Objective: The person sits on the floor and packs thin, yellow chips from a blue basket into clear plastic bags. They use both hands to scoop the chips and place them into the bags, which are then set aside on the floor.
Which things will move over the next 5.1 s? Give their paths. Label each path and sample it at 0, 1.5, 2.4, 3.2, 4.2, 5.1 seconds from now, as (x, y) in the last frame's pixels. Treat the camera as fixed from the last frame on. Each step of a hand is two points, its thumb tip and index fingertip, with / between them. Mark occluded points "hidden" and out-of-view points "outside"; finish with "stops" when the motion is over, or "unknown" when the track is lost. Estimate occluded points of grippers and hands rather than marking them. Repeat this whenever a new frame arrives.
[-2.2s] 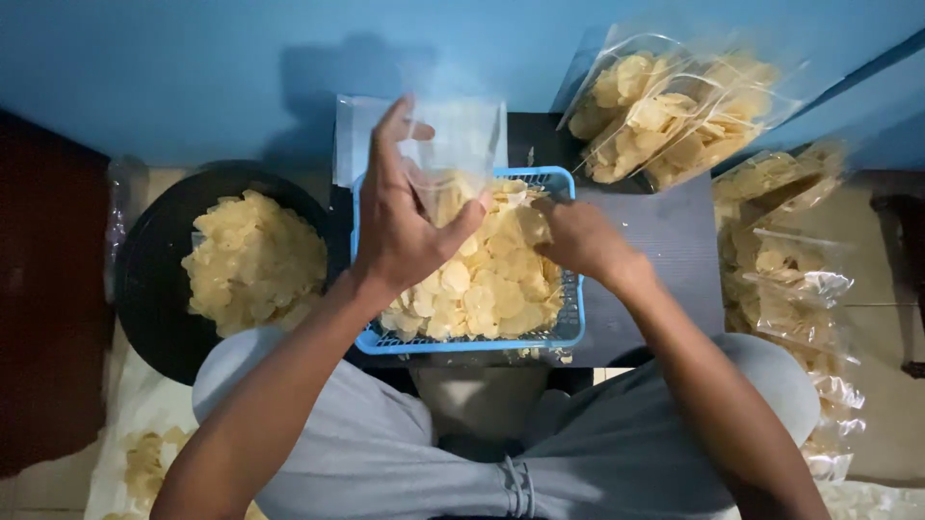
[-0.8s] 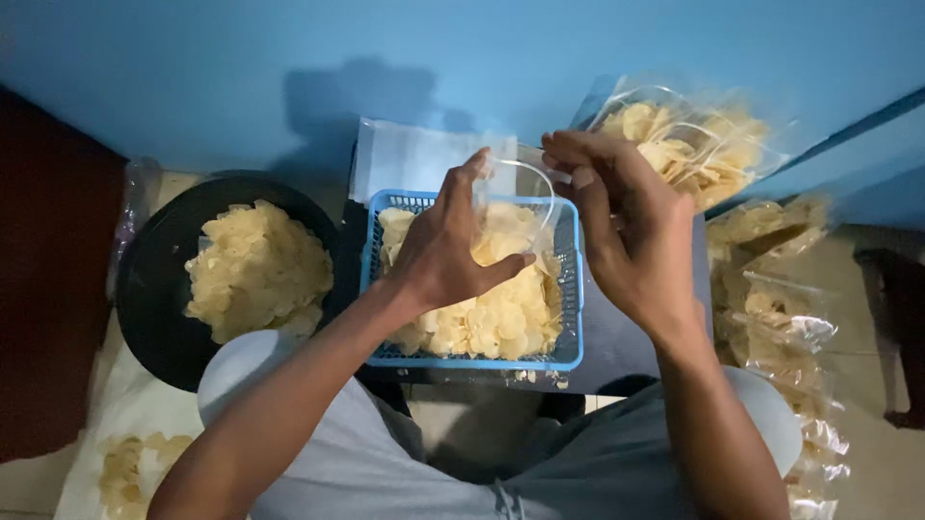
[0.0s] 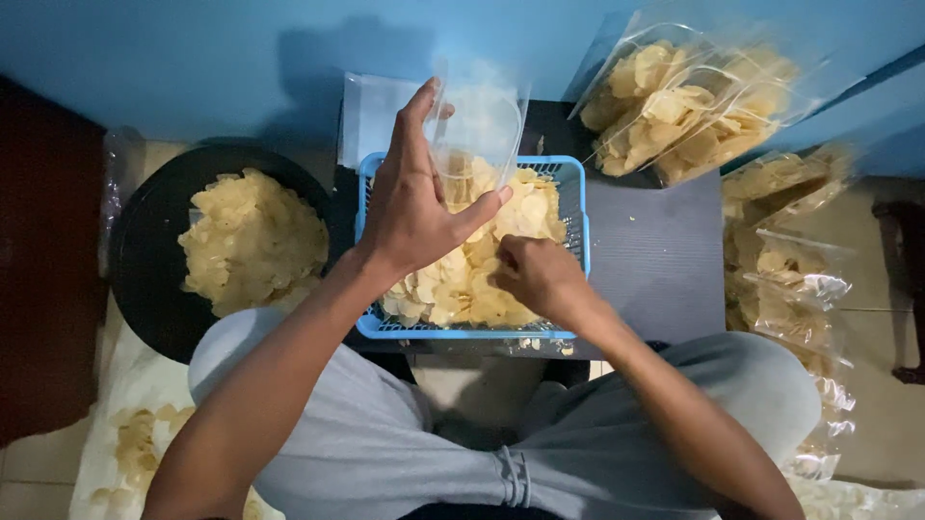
clear plastic zip bag: (474, 147) (483, 151) (496, 156) (473, 143) (499, 163) (505, 142)
left hand: (506, 194)/(432, 89) (503, 197)/(442, 90) (520, 208)/(451, 91) (503, 183)/(428, 83) (525, 215)/(459, 87) (472, 139)/(460, 91)
right hand: (493, 276)/(512, 266) (543, 212)/(546, 205) (557, 104)/(546, 50) (502, 282)/(500, 259) (538, 64)/(543, 72) (513, 189)/(502, 147)

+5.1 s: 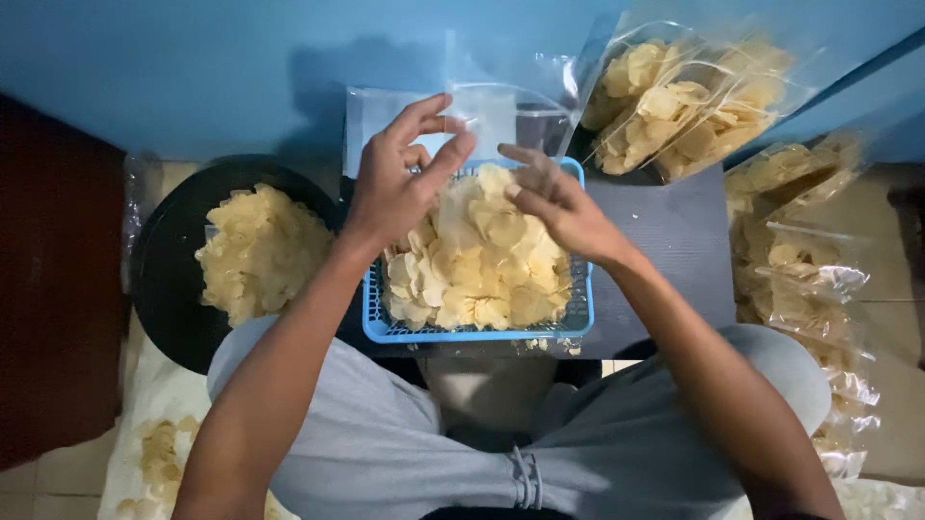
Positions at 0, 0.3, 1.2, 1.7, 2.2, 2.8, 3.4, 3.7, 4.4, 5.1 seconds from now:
clear plastic zip bag: (499, 144) (505, 132) (460, 154) (460, 156) (468, 154) (474, 156) (478, 156) (484, 164) (488, 165) (474, 159)
handful of yellow chips: hidden hidden hidden hidden hidden hidden hidden (595, 93) (520, 87) hidden
left hand: (465, 143)/(453, 98) (474, 157)/(455, 104) (506, 184)/(396, 81) (501, 188)/(407, 85) (509, 198)/(416, 87) (512, 208)/(419, 87) (513, 212)/(426, 89) (523, 219)/(439, 97) (518, 219)/(444, 99) (511, 216)/(427, 87)
right hand: (509, 190)/(498, 150) (531, 147)/(504, 133) (555, 240)/(530, 224) (532, 258)/(520, 230) (536, 240)/(542, 215) (518, 245)/(523, 208) (526, 228)/(541, 214) (571, 99)/(593, 93) (512, 87)/(569, 130) (544, 93)/(526, 84)

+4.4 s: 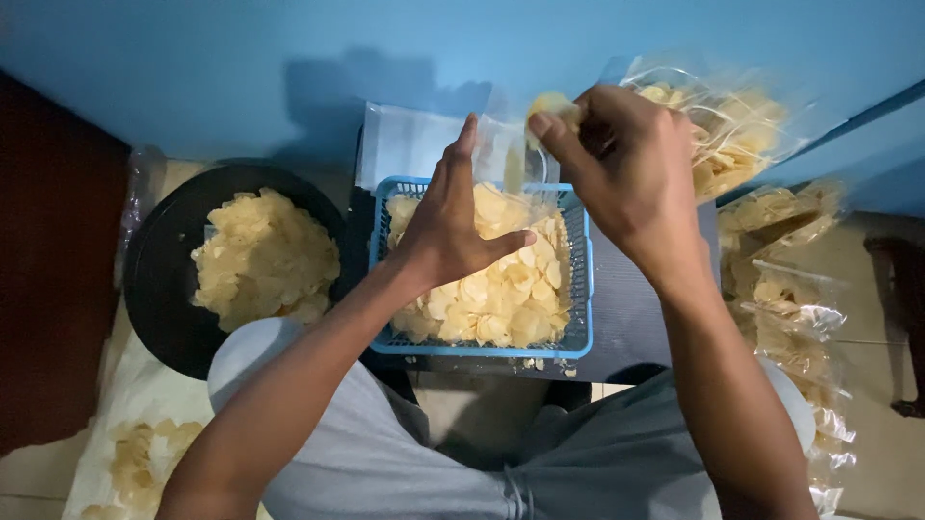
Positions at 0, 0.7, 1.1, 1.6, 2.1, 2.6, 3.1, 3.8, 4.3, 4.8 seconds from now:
clear plastic zip bag: (509, 185) (495, 179) (489, 167) (477, 168) (480, 171) (483, 172) (484, 174) (488, 176) (491, 176) (495, 180)
left hand: (533, 238)/(472, 121) (526, 235)/(457, 109) (517, 195)/(430, 100) (511, 197)/(431, 101) (513, 206)/(442, 101) (514, 207)/(446, 102) (515, 208)/(448, 108) (518, 211)/(453, 108) (519, 214)/(456, 107) (523, 230)/(446, 107)
right hand: (543, 115)/(593, 159) (573, 123)/(554, 113) (567, 246)/(574, 256) (542, 255)/(554, 250) (555, 239)/(557, 223) (552, 232)/(546, 222) (556, 228)/(561, 228) (570, 247)/(564, 262) (526, 272)/(527, 249) (522, 284)/(518, 263)

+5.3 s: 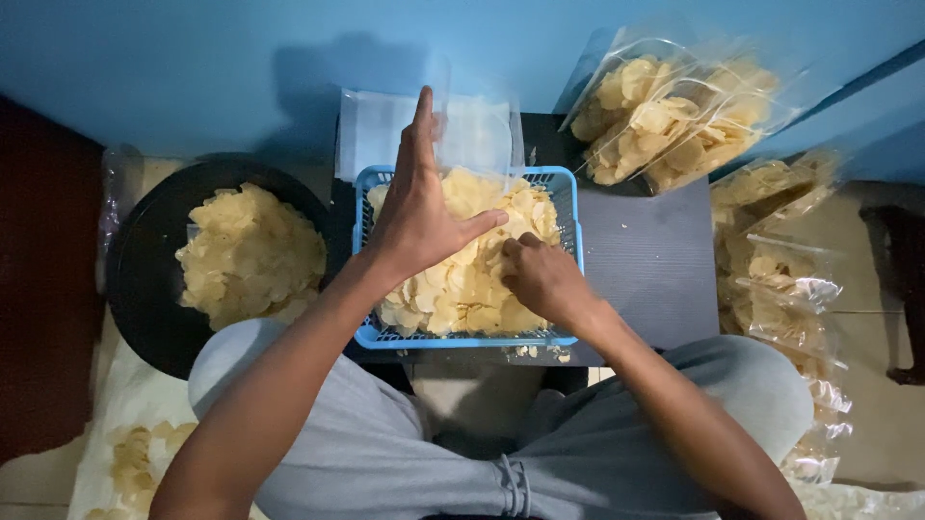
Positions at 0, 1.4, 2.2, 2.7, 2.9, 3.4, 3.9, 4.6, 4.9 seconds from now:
clear plastic zip bag: (476, 168) (478, 173) (429, 145) (440, 153) (444, 159) (455, 161) (454, 164) (462, 164) (474, 172)
left hand: (506, 219)/(423, 93) (508, 226)/(429, 96) (474, 182)/(374, 83) (487, 183)/(384, 86) (485, 189)/(393, 92) (491, 195)/(412, 95) (491, 197)/(414, 97) (502, 207)/(412, 96) (509, 220)/(422, 98)
right hand: (510, 268)/(511, 261) (501, 75)/(507, 94) (583, 167)/(583, 168) (543, 233)/(538, 196) (535, 230)/(534, 214) (545, 224)/(546, 232) (549, 232)/(546, 231) (518, 268)/(514, 266) (556, 209)/(554, 192)

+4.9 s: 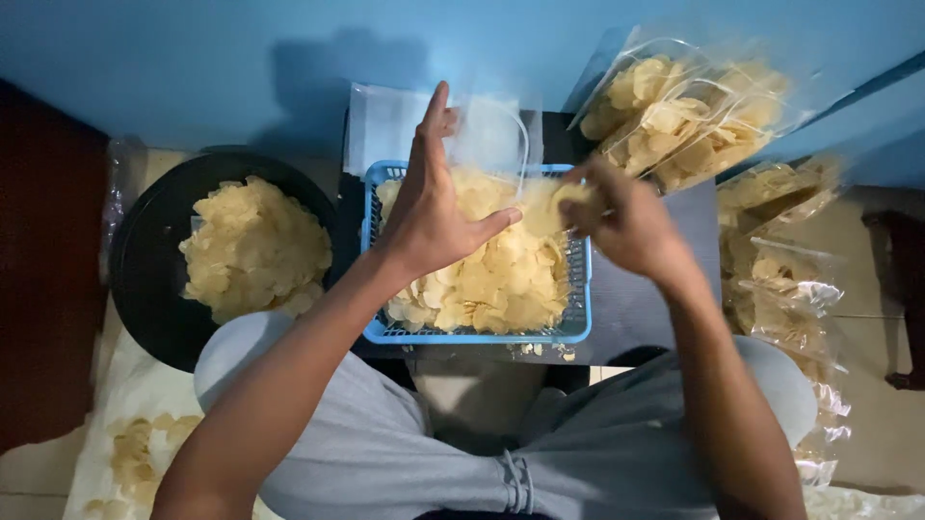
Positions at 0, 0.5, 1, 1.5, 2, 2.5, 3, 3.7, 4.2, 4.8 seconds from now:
clear plastic zip bag: (488, 168) (491, 174) (492, 175) (493, 173) (492, 173) (491, 172) (460, 145) (467, 160) stops
handful of yellow chips: (554, 205) (559, 96) (514, 106) (518, 105) (508, 98) hidden hidden hidden hidden hidden
left hand: (521, 216)/(439, 92) (518, 223)/(451, 99) (521, 227)/(453, 98) (520, 226)/(454, 101) (521, 227)/(456, 103) (517, 221)/(452, 98) (499, 180)/(402, 79) (503, 199)/(429, 95) stops
right hand: (567, 207)/(566, 190) (563, 100)/(568, 72) (535, 80)/(555, 82) (523, 89)/(539, 101) (518, 99)/(541, 125) (550, 95)/(540, 100) (542, 233)/(563, 237) (550, 225)/(544, 214) (526, 258)/(543, 238) (502, 255)/(520, 222)

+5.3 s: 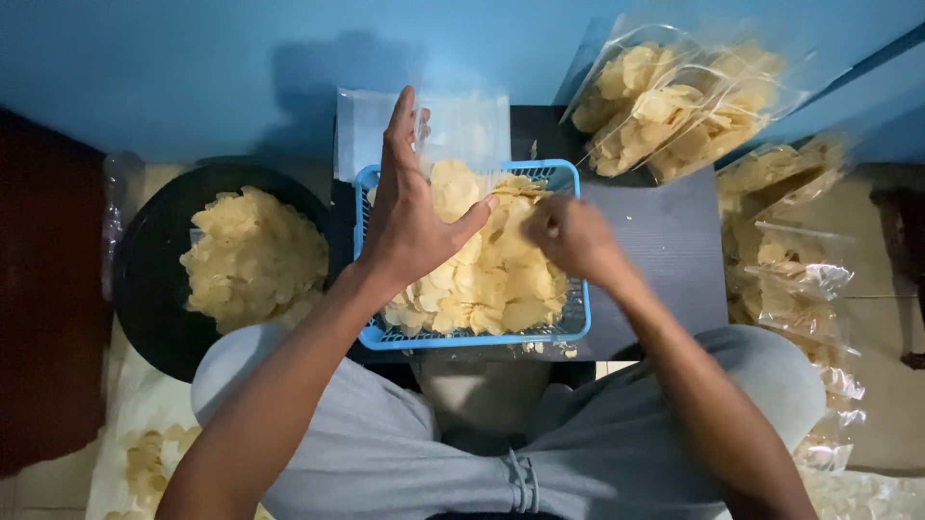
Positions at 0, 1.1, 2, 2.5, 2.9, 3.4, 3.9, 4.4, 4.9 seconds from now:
clear plastic zip bag: (457, 162) (467, 171) (481, 183) (477, 181) (463, 179) (437, 157) (443, 164) (474, 181) (484, 185)
handful of yellow chips: hidden (493, 81) (492, 132) hidden hidden hidden hidden hidden hidden
left hand: (492, 203)/(412, 99) (504, 222)/(416, 109) (489, 232)/(428, 114) (489, 235)/(422, 110) (515, 212)/(405, 102) (492, 181)/(375, 93) (499, 192)/(384, 97) (507, 234)/(427, 110) (499, 247)/(442, 134)
right hand: (529, 223)/(539, 234) (510, 94)/(535, 79) (508, 127)/(534, 133) (475, 149)/(473, 161) (459, 158)/(450, 139) (518, 309)/(544, 276) (534, 245)/(538, 215) (531, 241)/(533, 219) (516, 249)/(527, 238)

